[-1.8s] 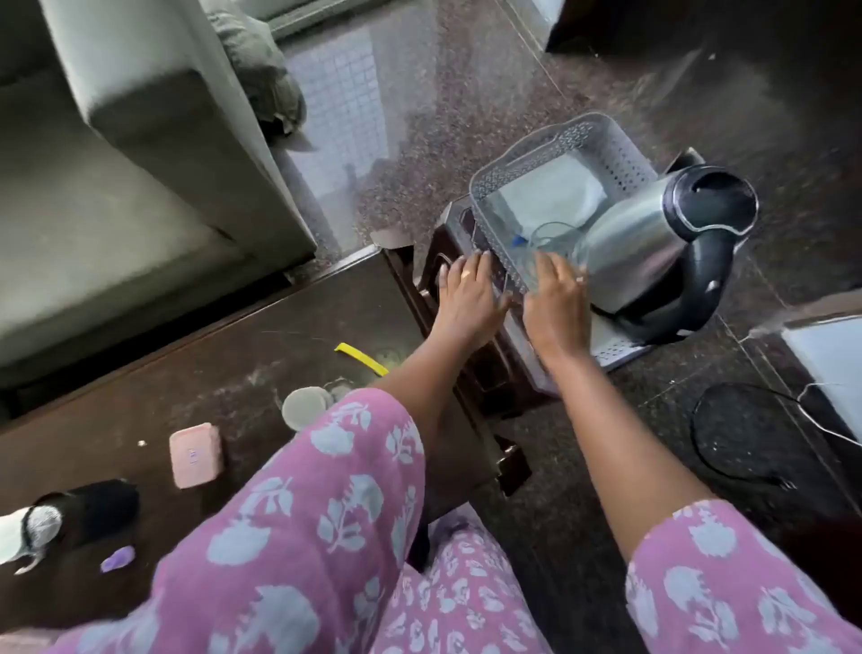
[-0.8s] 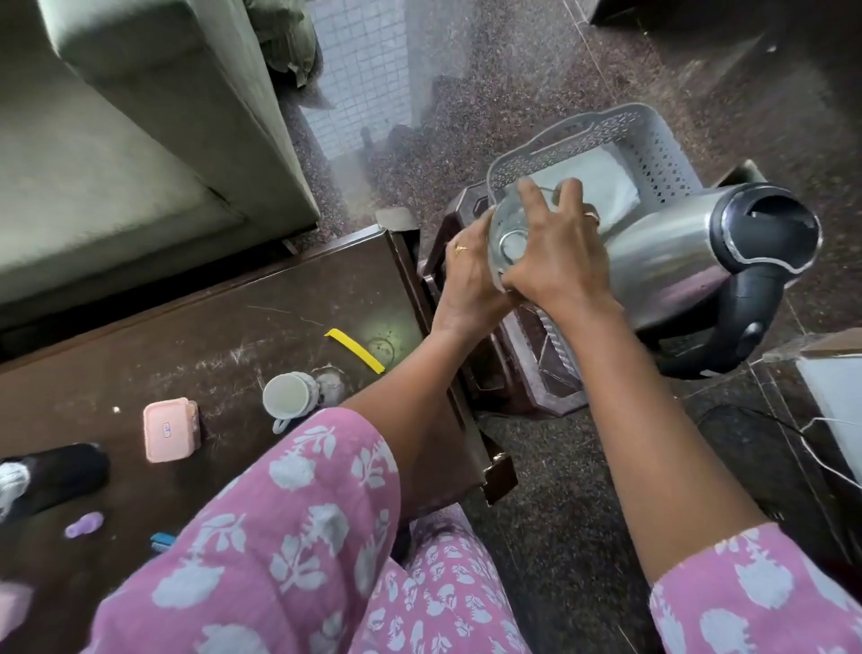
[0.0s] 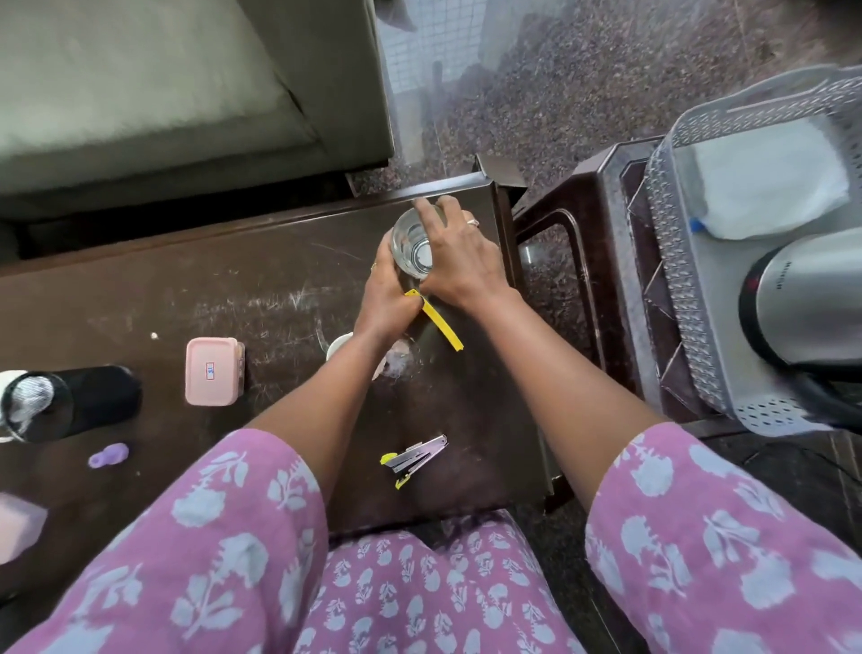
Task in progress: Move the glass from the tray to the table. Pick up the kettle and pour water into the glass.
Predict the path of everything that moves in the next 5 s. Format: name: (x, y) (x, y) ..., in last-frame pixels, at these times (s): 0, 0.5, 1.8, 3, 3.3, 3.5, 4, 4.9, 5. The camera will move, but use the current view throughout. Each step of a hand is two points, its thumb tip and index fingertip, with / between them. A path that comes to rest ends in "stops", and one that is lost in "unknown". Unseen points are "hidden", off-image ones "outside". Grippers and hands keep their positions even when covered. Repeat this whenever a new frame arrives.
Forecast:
steel kettle with black handle: (812, 313) (812, 313) (808, 257) (658, 121) (571, 201) (553, 233) (551, 254) (545, 269) (552, 267)
left hand: (431, 294)/(404, 228) (397, 297)/(375, 237) (850, 372)/(847, 233) (758, 228)/(650, 122) (539, 306)/(501, 233) (479, 327)/(464, 272) (410, 326)/(381, 287) (436, 277)/(389, 220) (439, 280)/(391, 220)
right hand: (421, 279)/(421, 201) (427, 278)/(420, 201) outside outside (741, 308)/(765, 317) (669, 324)/(692, 329) (614, 331)/(635, 323) (554, 280)/(592, 277) (556, 282)/(593, 278)

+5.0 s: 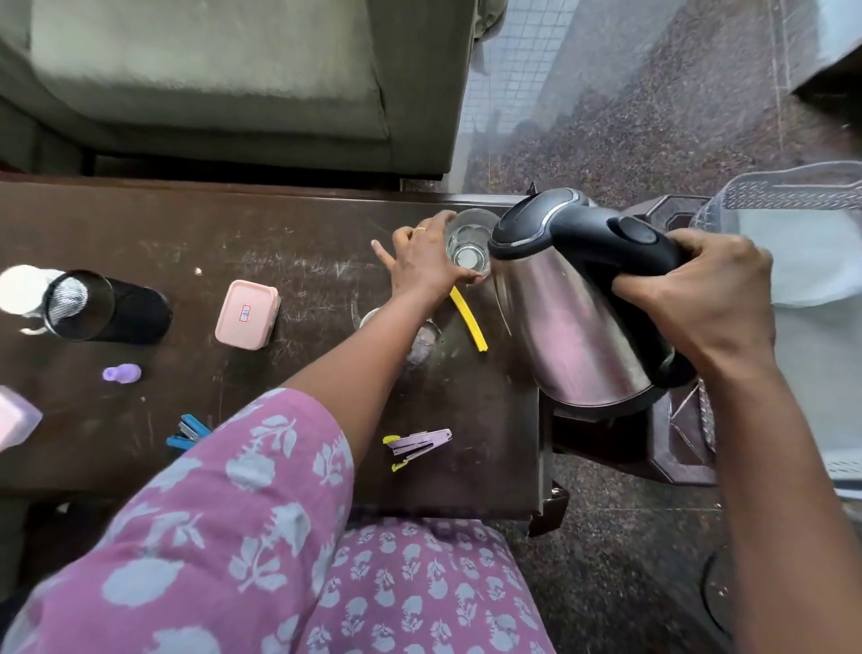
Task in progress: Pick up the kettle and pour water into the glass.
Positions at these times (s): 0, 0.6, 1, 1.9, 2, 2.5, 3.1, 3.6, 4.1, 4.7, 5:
steel kettle with black handle: (579, 301) (569, 310) (563, 310) (570, 310) (573, 309) (573, 306) (567, 308) stops
right hand: (617, 274)/(649, 280) (602, 285)/(636, 285) (595, 279)/(624, 279) (602, 278)/(632, 281) (606, 278)/(636, 280) (607, 274)/(636, 279) (599, 277)/(621, 275) (599, 278)/(623, 274) (603, 278)/(626, 274) (604, 282)/(624, 282) (597, 279)/(622, 282)

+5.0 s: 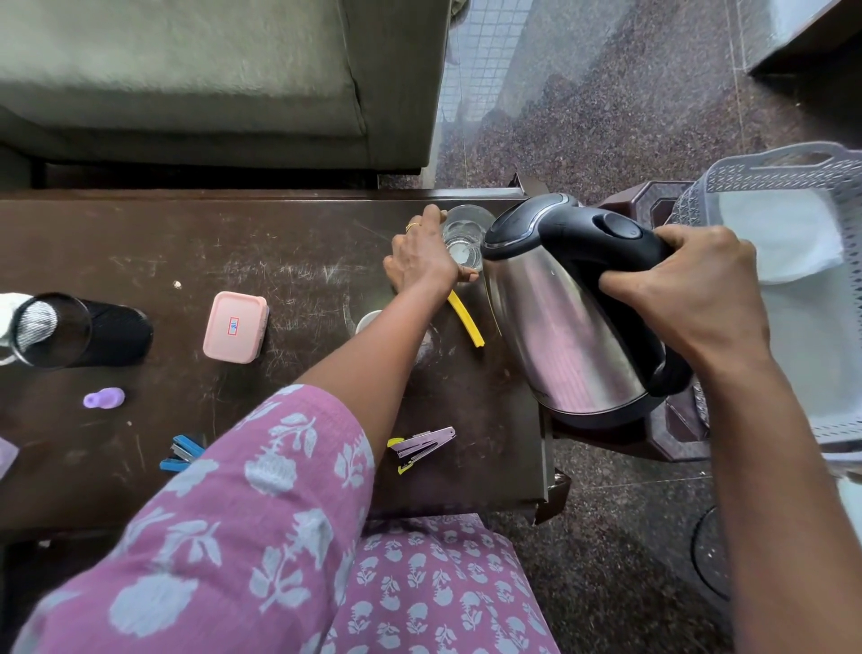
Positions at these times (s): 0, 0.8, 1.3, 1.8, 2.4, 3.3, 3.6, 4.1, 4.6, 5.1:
right hand: (605, 273)/(626, 274) (604, 268)/(620, 267) (605, 270)/(619, 267) (605, 271)/(618, 268) (602, 271)/(621, 270) (601, 273)/(620, 271) (601, 273)/(616, 267) stops

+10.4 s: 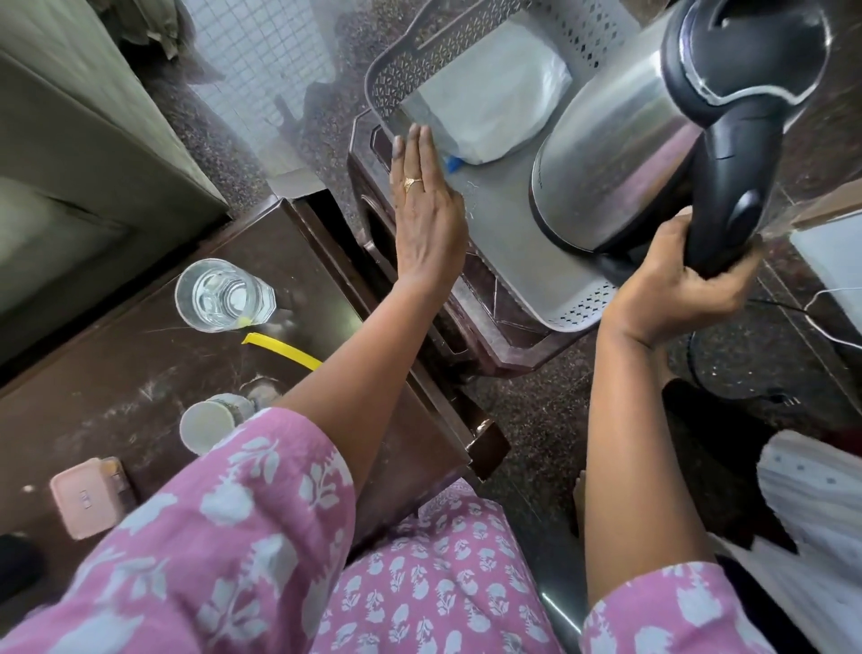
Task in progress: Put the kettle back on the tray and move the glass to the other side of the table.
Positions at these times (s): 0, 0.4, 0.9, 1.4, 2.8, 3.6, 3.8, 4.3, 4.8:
clear drinking glass: (224, 297) (224, 297) (224, 297) (214, 296) outside outside stops

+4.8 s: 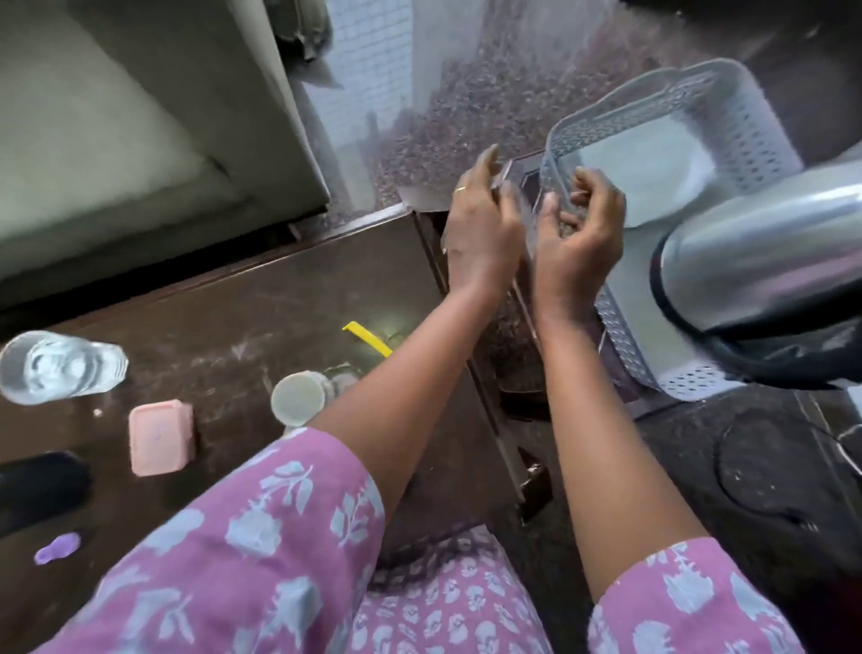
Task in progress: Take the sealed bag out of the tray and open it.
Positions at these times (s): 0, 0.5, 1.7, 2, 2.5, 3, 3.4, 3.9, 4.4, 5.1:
clear zip bag with blue seal: (646, 169) (646, 169) (462, 112) (345, 218) (267, 273) (215, 294) (246, 309) (260, 310) (278, 303) (313, 290)
left hand: (501, 184)/(488, 150) (609, 179)/(605, 150) (373, 216)/(386, 204) (197, 263)/(243, 253) (144, 325)/(146, 321) (146, 324)/(150, 322) (195, 340)/(203, 329) (240, 339)/(243, 328) (247, 330)/(249, 313) (202, 341)/(208, 325)
right hand: (559, 196)/(581, 172) (616, 200)/(637, 228) (471, 165)/(472, 127) (381, 250)/(360, 218) (287, 308)/(296, 310) (135, 309)/(142, 329) (176, 313)/(194, 330) (232, 327)/(237, 338) (268, 316)/(267, 328) (295, 323)/(315, 324)

